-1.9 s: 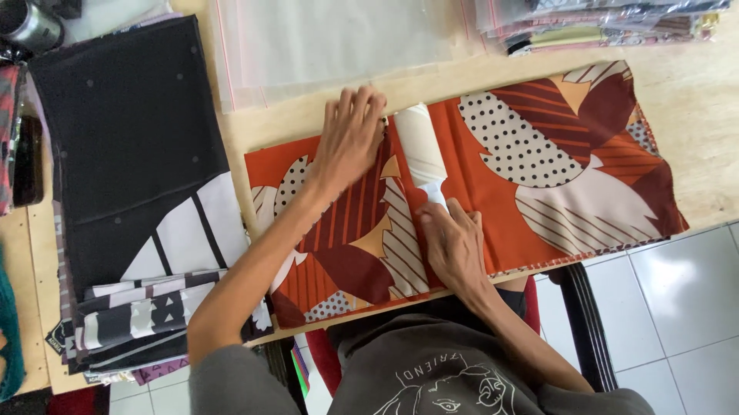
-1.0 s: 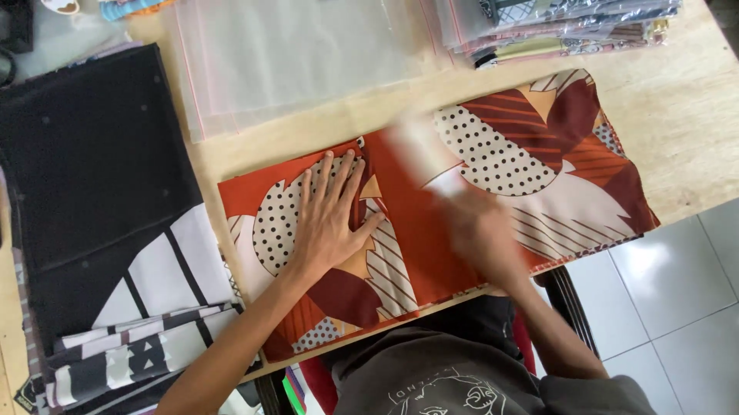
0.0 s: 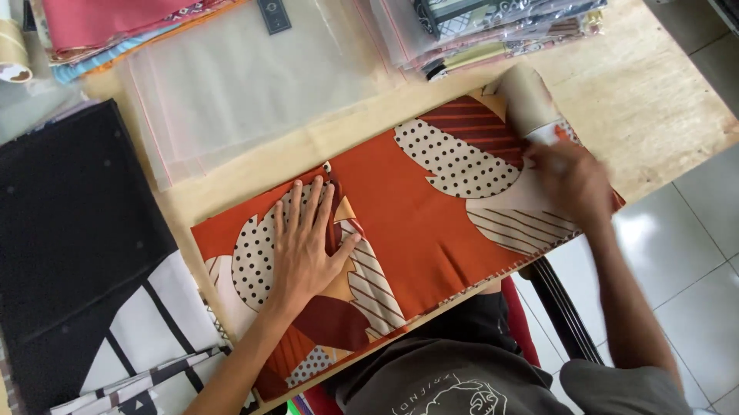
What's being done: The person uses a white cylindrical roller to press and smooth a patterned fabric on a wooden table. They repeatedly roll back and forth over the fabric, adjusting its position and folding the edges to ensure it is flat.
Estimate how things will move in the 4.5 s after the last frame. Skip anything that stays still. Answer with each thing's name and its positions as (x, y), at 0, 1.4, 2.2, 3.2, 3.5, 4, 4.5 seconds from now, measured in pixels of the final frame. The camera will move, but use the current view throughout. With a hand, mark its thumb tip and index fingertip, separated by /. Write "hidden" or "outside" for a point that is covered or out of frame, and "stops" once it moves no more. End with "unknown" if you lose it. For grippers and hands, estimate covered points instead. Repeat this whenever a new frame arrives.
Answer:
white lint roller: (532, 111) (616, 156) (436, 284) (634, 143) (573, 137) (654, 138) (649, 133)
orange leaf-patterned fabric: (404, 231) (404, 231) (404, 231) (404, 231) (404, 231) (401, 212) (408, 210)
left hand: (360, 237)/(332, 185) (365, 238)/(336, 186) (366, 238)/(337, 184) (365, 238)/(338, 185) (451, 190)/(465, 155) (534, 85)/(542, 73) (545, 79)/(556, 74)
right hand: (529, 163)/(526, 160) (600, 212)/(591, 213) (479, 329)/(464, 325) (624, 193)/(612, 189) (572, 192)/(562, 190) (611, 194)/(620, 186) (622, 195)/(620, 183)

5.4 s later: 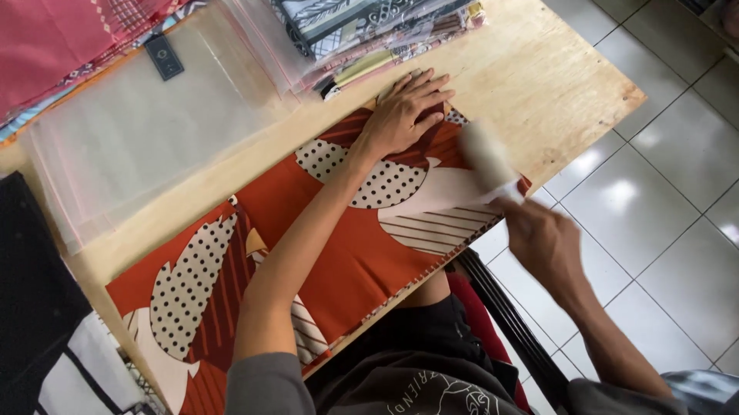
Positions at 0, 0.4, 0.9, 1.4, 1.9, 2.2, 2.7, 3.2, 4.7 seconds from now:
white lint roller: (492, 167) (483, 153) (389, 90) (238, 257) (222, 306) (194, 315) (190, 287) outside (207, 369)
left hand: (442, 116)/(453, 92) (424, 94)/(420, 83) (345, 148)/(352, 139) (364, 368)/(366, 308) (364, 339)/(365, 301) (362, 338)/(363, 304) (171, 334)/(189, 313) (142, 308)/(164, 266) (140, 306)/(161, 265)
right hand: (511, 215)/(488, 205) (496, 203)/(478, 199) (427, 154)/(435, 132) (278, 231)/(270, 222) (258, 276)/(255, 263) (243, 288)/(229, 270) (244, 290)/(238, 270) outside/(255, 409) (265, 354)/(237, 354)

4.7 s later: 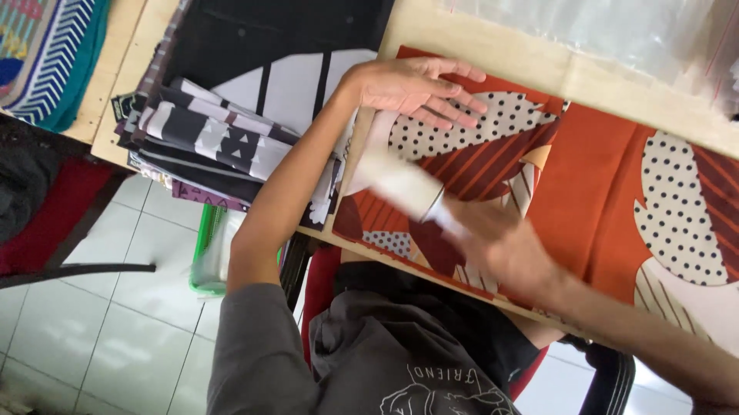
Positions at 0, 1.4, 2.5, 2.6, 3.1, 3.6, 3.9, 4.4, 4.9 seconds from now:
white lint roller: (408, 190) (392, 241) (373, 292) (397, 210) (404, 188) (472, 181) (411, 147) outside (328, 116)
orange leaf-patterned fabric: (577, 207) (577, 207) (577, 207) (577, 207) (577, 207) (577, 207) (577, 207) (577, 207) (569, 220)
left hand: (457, 97)/(486, 86) (458, 96)/(485, 87) (457, 95)/(483, 88) (456, 95)/(483, 87) (459, 95)/(483, 86) (450, 219)/(471, 185) (446, 272)/(470, 228) (413, 214)/(399, 167) (358, 192)/(356, 178)
right hand: (451, 232)/(443, 209) (446, 270)/(435, 249) (440, 290)/(420, 270) (460, 234)/(439, 220) (450, 237)/(445, 211) (514, 240)/(521, 209) (461, 150)/(460, 131) (469, 37)/(478, 23) (398, 94)/(368, 90)

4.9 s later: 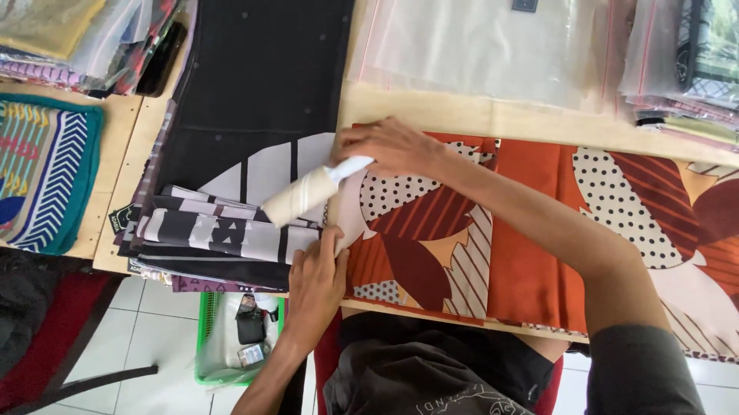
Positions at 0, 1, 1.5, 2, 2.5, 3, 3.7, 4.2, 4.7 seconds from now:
white lint roller: (308, 191) (248, 138) (402, 82) (527, 117) (522, 146) (516, 152) (525, 144) (526, 143) (528, 138)
orange leaf-patterned fabric: (537, 236) (476, 242) (537, 256) (552, 249) (550, 247) (551, 246) (551, 245) (556, 244) (548, 241)
left hand: (347, 252)/(342, 240) (300, 274)/(312, 268) (432, 300)/(439, 298) (543, 313)/(565, 302) (570, 320)/(585, 321) (586, 327)/(601, 326) (585, 333)/(606, 327) (540, 352)/(578, 316) (590, 343)/(593, 331)
right hand: (364, 161)/(338, 163) (335, 108)/(321, 117) (483, 92)/(478, 95) (575, 157)/(563, 154) (577, 172)/(571, 173) (573, 169)/(569, 171) (576, 165)/(577, 169) stops

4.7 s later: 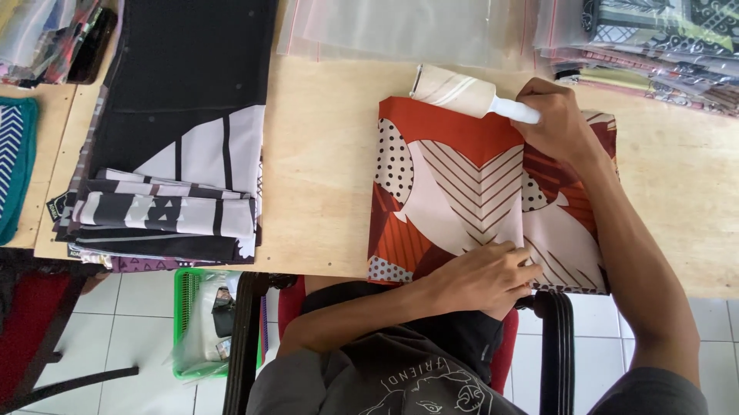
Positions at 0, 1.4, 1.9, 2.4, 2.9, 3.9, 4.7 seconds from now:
white lint roller: (464, 95) (438, 84) (429, 84) (477, 78) (482, 84) (458, 84) (394, 135)
left hand: (531, 288)/(533, 276) (446, 303)/(475, 244) (464, 277)/(488, 241) (512, 226)/(537, 236) (520, 227)/(531, 231) (460, 251)/(485, 213) (451, 293)/(474, 236)
right hand: (508, 115)/(513, 118) (471, 120)/(473, 104) (465, 109)/(465, 98) (501, 103)/(520, 97) (519, 113)/(534, 119) (490, 122)/(490, 107) (436, 154)/(437, 137)

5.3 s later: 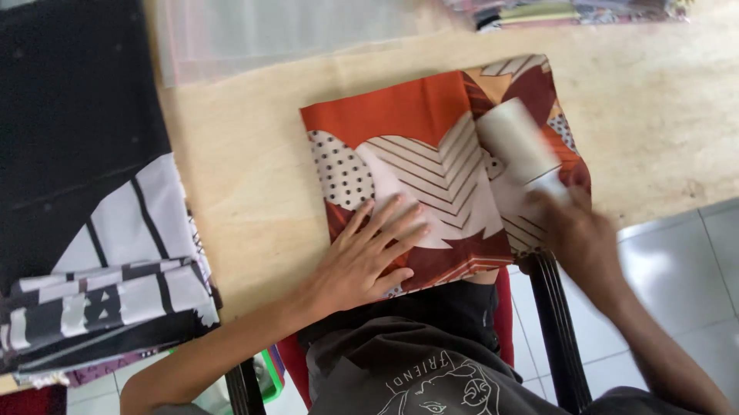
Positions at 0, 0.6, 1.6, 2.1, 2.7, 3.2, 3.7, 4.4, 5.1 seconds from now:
white lint roller: (523, 150) (632, 141) (642, 90) (666, 109) (576, 202) (602, 191) (683, 139) (541, 172) (662, 180)
orange leaf-patterned fabric: (448, 179) (443, 184) (449, 172) (444, 181) (445, 174) (445, 174) (445, 184) (413, 188) (432, 192)
left hand: (415, 272)/(432, 225) (515, 82)/(542, 65) (526, 24)/(535, 16) (518, 52)/(550, 47) (480, 151)/(492, 102) (476, 146)/(486, 94) (510, 126)/(534, 116) (405, 135)/(418, 142) (552, 95)/(554, 88)
right hand: (547, 220)/(526, 202) (577, 213)/(595, 202) (571, 176)/(610, 162) (617, 183)/(622, 175) (594, 266)/(565, 255) (602, 259)/(581, 250) (590, 203)/(614, 189) (501, 257)/(511, 233) (567, 246)/(570, 239)

